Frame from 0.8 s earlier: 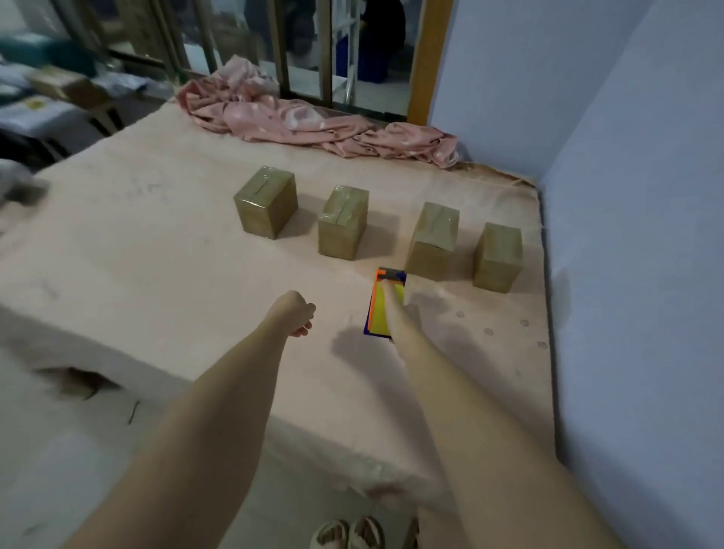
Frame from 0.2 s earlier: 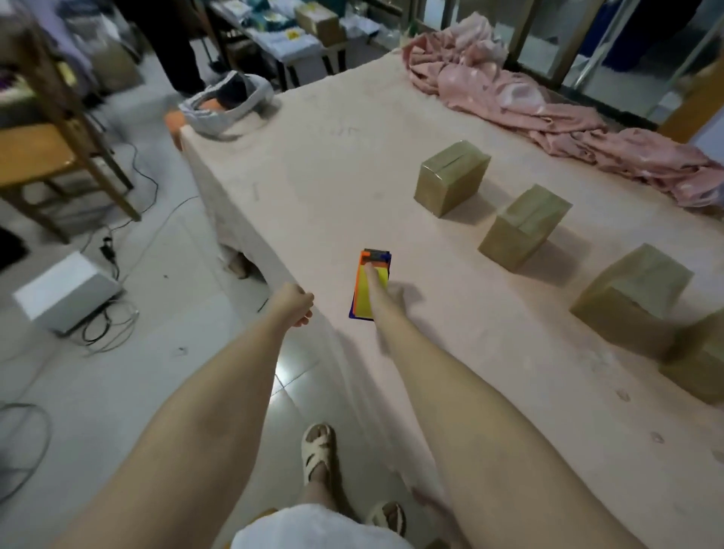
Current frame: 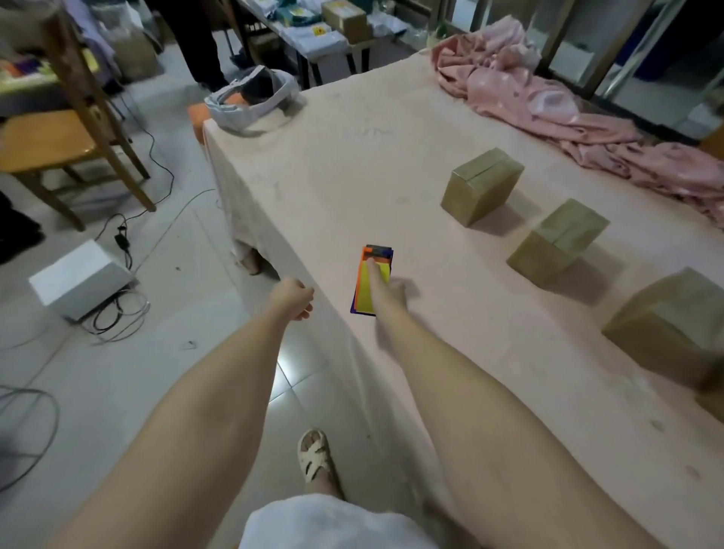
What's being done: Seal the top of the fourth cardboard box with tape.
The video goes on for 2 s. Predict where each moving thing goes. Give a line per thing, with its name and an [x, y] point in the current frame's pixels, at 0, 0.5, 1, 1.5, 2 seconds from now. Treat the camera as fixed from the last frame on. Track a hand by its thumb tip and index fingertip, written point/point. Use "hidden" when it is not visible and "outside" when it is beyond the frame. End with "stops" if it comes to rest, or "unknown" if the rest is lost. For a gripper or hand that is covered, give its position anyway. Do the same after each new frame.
yellow and orange box cutter package: [371, 280] [322, 230] [306, 185] [357, 159] [377, 146]
left hand: [304, 292]/[309, 302] [263, 251]/[268, 259] [257, 199]/[262, 207] [318, 167]/[318, 174] [351, 148]/[345, 152]
right hand: [368, 259]/[377, 282] [316, 210]/[332, 236] [302, 165]/[317, 195] [357, 143]/[360, 167] [381, 133]/[379, 155]

